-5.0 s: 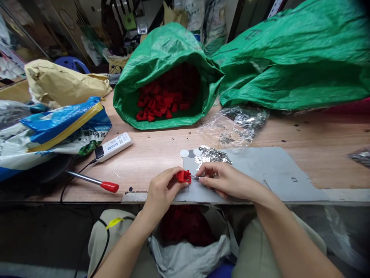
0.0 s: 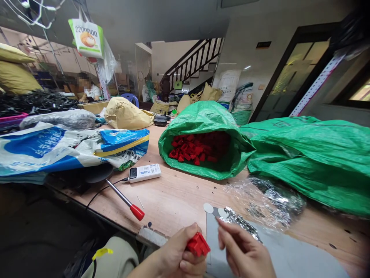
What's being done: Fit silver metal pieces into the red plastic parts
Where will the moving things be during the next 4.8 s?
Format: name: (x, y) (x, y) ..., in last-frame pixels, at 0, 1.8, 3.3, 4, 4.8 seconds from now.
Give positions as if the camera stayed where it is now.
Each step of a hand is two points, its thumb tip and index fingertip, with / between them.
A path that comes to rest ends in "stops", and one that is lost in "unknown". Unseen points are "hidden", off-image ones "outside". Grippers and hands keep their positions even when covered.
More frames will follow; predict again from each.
red plastic part: hidden hidden (193, 212) (201, 224) (201, 231)
small yellow-handled screwdriver: (222, 225) (184, 157) (242, 200) (226, 222) (219, 225)
left hand: (198, 222)/(186, 254) (191, 244)/(209, 237) (190, 203)/(194, 208) (200, 216)/(201, 215) (203, 221)/(202, 219)
right hand: (221, 229)/(214, 223) (178, 157)/(180, 160) (225, 195)/(229, 201) (212, 216)/(211, 221) (213, 224)/(214, 235)

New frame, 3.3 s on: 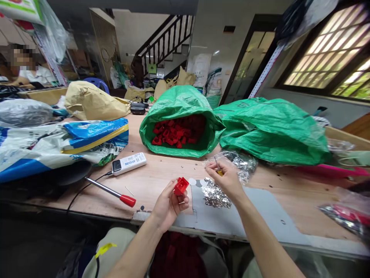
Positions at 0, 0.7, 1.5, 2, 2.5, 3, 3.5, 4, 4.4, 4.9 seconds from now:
red plastic part: (181, 186) (189, 194) (189, 199) (189, 199) (189, 199) (188, 198) (185, 206) (180, 211) (181, 191) (192, 197)
small yellow-handled screwdriver: (219, 168) (207, 187) (202, 191) (202, 191) (203, 191) (202, 190) (198, 197) (192, 202) (208, 189) (211, 181)
left hand: (178, 180)/(181, 183) (187, 188)/(187, 187) (190, 191)/(189, 190) (190, 191)/(189, 191) (190, 191)/(191, 192) (188, 190)/(189, 190) (187, 195)/(188, 197) (178, 195)/(184, 200) (186, 195)/(181, 187) (199, 203)/(197, 196)
right hand: (206, 167)/(209, 171) (197, 185)/(196, 189) (198, 191)/(199, 199) (198, 194)/(199, 199) (198, 192)/(199, 202) (194, 190)/(199, 199) (192, 201)/(188, 204) (186, 210)/(184, 204) (200, 185)/(198, 183) (209, 181)/(207, 184)

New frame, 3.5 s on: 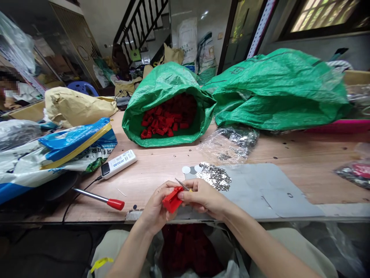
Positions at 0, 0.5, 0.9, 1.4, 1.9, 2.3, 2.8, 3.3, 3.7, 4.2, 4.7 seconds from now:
red plastic part: (173, 200) (168, 206) (169, 184) (182, 188) (180, 187) (180, 186) (180, 184) (181, 187) stops
small yellow-handled screwdriver: (186, 188) (180, 194) (201, 175) (207, 165) (209, 172) (211, 172) (202, 177) (203, 178) (201, 178) (199, 181) (197, 176)
left hand: (175, 187)/(178, 189) (164, 189)/(174, 192) (174, 187)/(170, 180) (190, 193)/(188, 185) (186, 190)/(184, 185) (185, 189)/(183, 183) (185, 189)/(182, 179) (187, 192)/(184, 184) (188, 193)/(186, 184) (187, 193)/(184, 183) (188, 194)/(180, 190)
right hand: (177, 195)/(177, 197) (172, 205)/(172, 198) (190, 173)/(190, 170) (204, 166)/(203, 169) (205, 176)/(204, 177) (207, 172)/(205, 175) (197, 177)/(197, 180) (200, 177)/(198, 180) (198, 178)/(199, 182) (201, 180)/(200, 185) (187, 176)/(189, 183)

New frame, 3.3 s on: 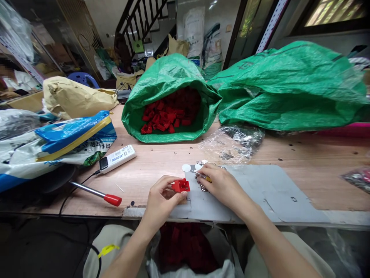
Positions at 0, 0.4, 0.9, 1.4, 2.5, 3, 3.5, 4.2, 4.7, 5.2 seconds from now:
red plastic part: (181, 185) (182, 186) (182, 186) (181, 187) (187, 195) stops
small yellow-handled screwdriver: (203, 177) (201, 177) (199, 179) (197, 175) (205, 195) stops
left hand: (186, 191)/(184, 182) (188, 192)/(186, 182) (186, 191)/(184, 182) (188, 194)/(179, 189) (192, 202)/(193, 192) stops
right hand: (201, 176)/(199, 178) (198, 177)/(199, 180) (202, 178)/(200, 183) (188, 175)/(190, 181) (204, 196)/(204, 202) (205, 198)/(200, 199) (205, 199)/(201, 200) (206, 200)/(200, 199) stops

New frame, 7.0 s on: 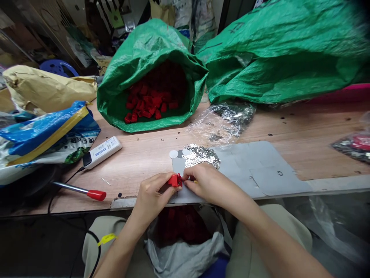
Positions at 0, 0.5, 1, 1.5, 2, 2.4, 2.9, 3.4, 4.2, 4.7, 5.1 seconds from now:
red plastic part: (175, 181) (150, 168) (151, 174) (150, 174) (148, 175) (149, 177) (144, 175) (134, 174) (137, 179) hidden hidden
small yellow-handled screwdriver: (187, 178) (172, 170) (166, 184) (159, 193) (161, 188) (165, 188) (166, 191) (151, 190) (154, 190) (167, 120) hidden
left hand: (179, 185)/(180, 178) (143, 161)/(147, 162) (150, 165)/(152, 175) (147, 163)/(151, 177) (145, 165)/(147, 180) (147, 166)/(147, 183) (139, 166)/(145, 182) (131, 165)/(137, 183) (130, 169)/(144, 184) (192, 221)/(196, 218) unknown
right hand: (190, 180)/(187, 187) (172, 170)/(163, 155) (159, 184)/(145, 173) (155, 189)/(136, 179) (150, 185)/(144, 175) (152, 187)/(150, 169) (156, 178)/(157, 165) (144, 193)/(147, 167) (137, 192)/(137, 177) (160, 120)/(165, 115) (152, 108)/(155, 111)

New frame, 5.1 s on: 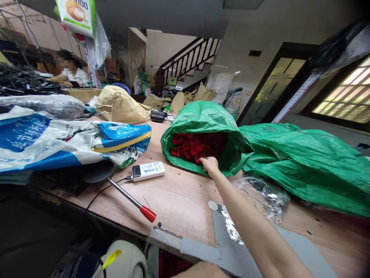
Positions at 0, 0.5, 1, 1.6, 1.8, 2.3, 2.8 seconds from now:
red plastic part: (198, 160) (228, 243) (213, 228) (211, 218) (212, 224) (215, 229) (218, 225)
small yellow-handled screwdriver: hidden hidden hidden (240, 216) (238, 220) (236, 224) (240, 222)
right hand: (199, 155)/(199, 159) (226, 237)/(239, 266) (251, 193)/(253, 196) (225, 216)/(220, 206) (223, 219)/(219, 208) (223, 223)/(219, 213) (232, 222)/(222, 223)

